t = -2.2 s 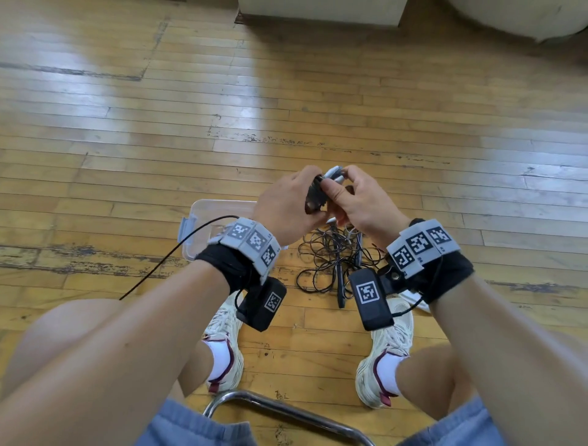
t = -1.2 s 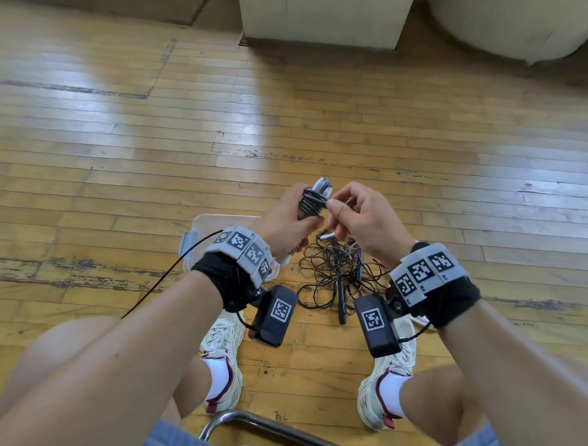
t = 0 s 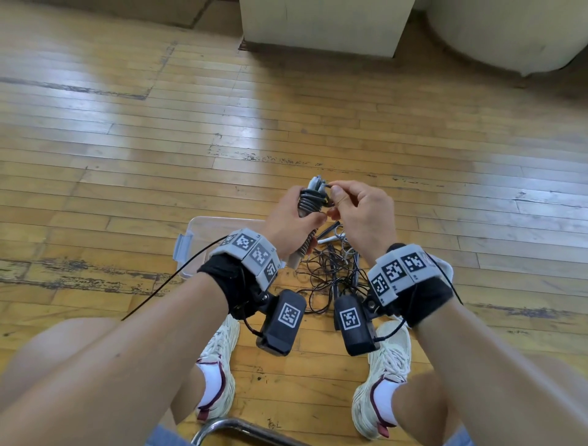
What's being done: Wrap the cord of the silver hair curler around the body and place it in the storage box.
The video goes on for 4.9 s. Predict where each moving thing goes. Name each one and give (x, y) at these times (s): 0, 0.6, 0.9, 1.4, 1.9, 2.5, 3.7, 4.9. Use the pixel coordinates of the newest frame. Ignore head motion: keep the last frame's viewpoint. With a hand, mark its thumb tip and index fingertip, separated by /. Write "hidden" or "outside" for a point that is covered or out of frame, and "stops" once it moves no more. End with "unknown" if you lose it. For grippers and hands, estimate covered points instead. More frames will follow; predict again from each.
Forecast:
left hand: (324, 213)/(314, 199) (327, 209)/(317, 195) (320, 195)/(319, 198) (313, 187)/(322, 196) (311, 184)/(320, 193) (312, 182)/(321, 193) (312, 180)/(324, 199) (307, 179)/(321, 195)

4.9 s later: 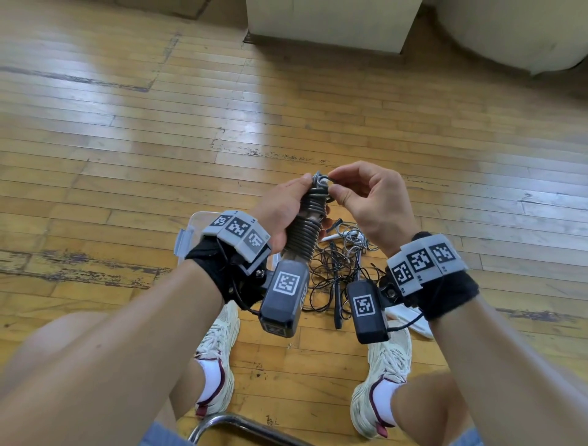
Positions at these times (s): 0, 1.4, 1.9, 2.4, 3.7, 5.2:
silver hair curler with wrapped cord: (309, 220) (314, 225) (313, 226) (311, 226) (309, 234) (304, 240)
left hand: (312, 176)/(325, 192) (322, 179)/(337, 199) (323, 180)/(336, 196) (322, 178)/(333, 195) (324, 193)/(337, 188) (323, 203)/(335, 194)
right hand: (331, 190)/(329, 177) (336, 195)/(333, 185) (335, 193)/(333, 182) (333, 194)/(331, 181) (335, 199)/(337, 189) (332, 211)/(332, 201)

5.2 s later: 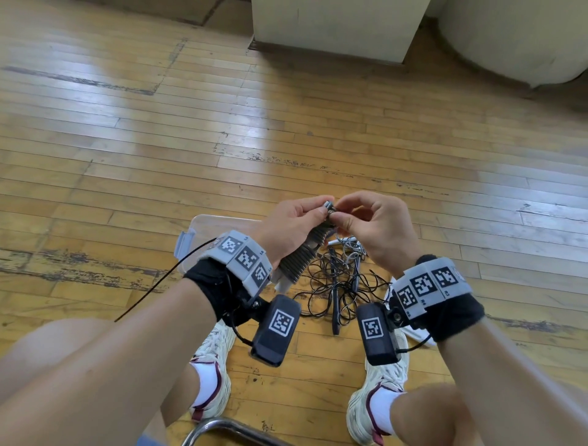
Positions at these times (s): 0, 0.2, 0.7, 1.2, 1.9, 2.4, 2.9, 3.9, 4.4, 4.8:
silver hair curler with wrapped cord: (305, 246) (305, 239) (307, 235) (305, 231) (314, 230) (313, 232) (309, 232) (315, 219) (310, 211) (313, 215)
left hand: (324, 211)/(336, 202) (326, 204)/(333, 193) (334, 228)/(333, 197) (330, 224)/(326, 198) (332, 231)/(340, 198) (329, 233)/(341, 201) (334, 229)/(338, 205) (343, 235)/(333, 202) (336, 214)/(331, 201) (340, 219)/(334, 204)
right hand: (333, 218)/(333, 209) (332, 208)/(335, 200) (337, 205)/(336, 190) (334, 204)/(338, 193) (346, 202)/(347, 194) (346, 211)/(347, 203) (350, 212)/(347, 201) (338, 210)/(334, 199) (346, 204)/(333, 193) (343, 208)/(334, 197)

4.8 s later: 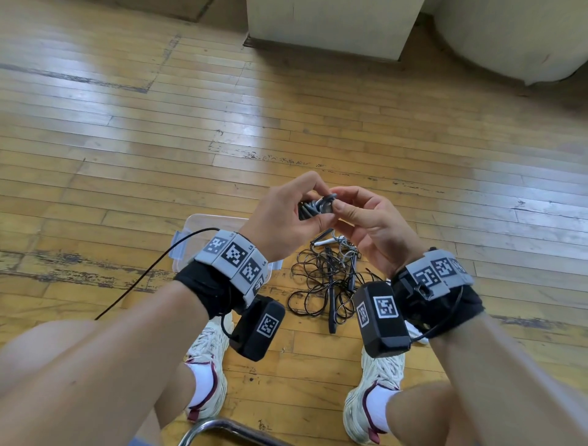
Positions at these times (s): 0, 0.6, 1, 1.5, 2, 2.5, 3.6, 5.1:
silver hair curler with wrapped cord: (307, 214) (301, 209) (307, 223) (309, 236) (307, 236) (306, 233) (302, 227) (302, 234)
left hand: (334, 218)/(328, 203) (325, 209)/(319, 196) (325, 225)/(331, 197) (329, 220)/(332, 198) (328, 224)/(333, 200) (328, 223)/(329, 197) (323, 208)/(313, 195) (318, 205)/(317, 213)
right hand: (337, 207)/(328, 197) (331, 199)/(329, 197) (330, 205)/(330, 198) (339, 196)/(336, 189) (338, 203)/(337, 193) (338, 203)/(338, 192) (333, 208)/(333, 198) (345, 197)/(337, 191)

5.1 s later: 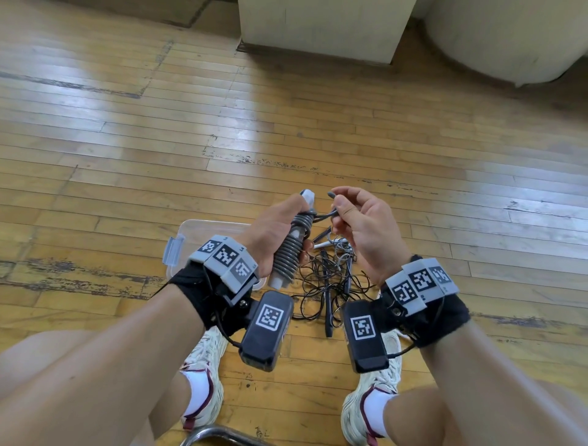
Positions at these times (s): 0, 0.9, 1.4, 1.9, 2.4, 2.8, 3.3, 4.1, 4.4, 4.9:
silver hair curler with wrapped cord: (294, 239) (298, 231) (289, 219) (299, 220) (302, 215) (309, 219) (310, 221) (311, 218) (314, 220) (300, 222)
left hand: (310, 210)/(309, 218) (328, 203)/(322, 206) (308, 223)/(302, 204) (320, 221)/(319, 194) (318, 220)/(311, 193) (312, 225)/(314, 183) (311, 224)/(313, 185) (311, 221)/(313, 181) (313, 224)/(316, 184) (313, 225)/(320, 199)
right hand: (336, 202)/(328, 196) (332, 203)/(330, 191) (332, 202)/(335, 195) (339, 198)/(342, 185) (334, 199)/(333, 188) (319, 198)/(325, 194) (317, 199)/(325, 194) (326, 206)/(328, 197) (325, 206)/(328, 203) (321, 224)/(318, 208)

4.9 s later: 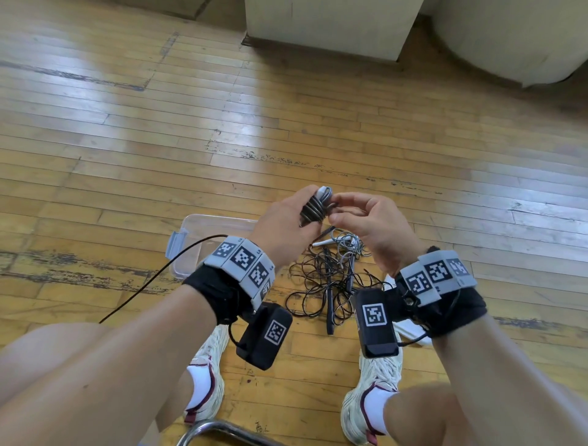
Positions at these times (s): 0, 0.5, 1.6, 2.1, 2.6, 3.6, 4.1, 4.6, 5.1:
silver hair curler with wrapped cord: (308, 219) (307, 235) (303, 240) (302, 247) (296, 243) (304, 253) (304, 248) (306, 247) (311, 236)
left hand: (321, 222)/(328, 195) (321, 195)/(330, 201) (325, 212)/(326, 216) (329, 217)/(320, 203) (327, 218)/(325, 205) (332, 239)/(333, 217) (327, 244)/(336, 209) (334, 239)/(329, 216) (329, 241)/(329, 219)
right hand: (329, 220)/(326, 205) (334, 201)/(337, 186) (328, 220)/(328, 207) (330, 224)/(330, 215) (339, 220)/(332, 214) (343, 220)/(338, 217) (338, 224)/(337, 215) (337, 226)/(341, 209) (331, 238)/(333, 227)

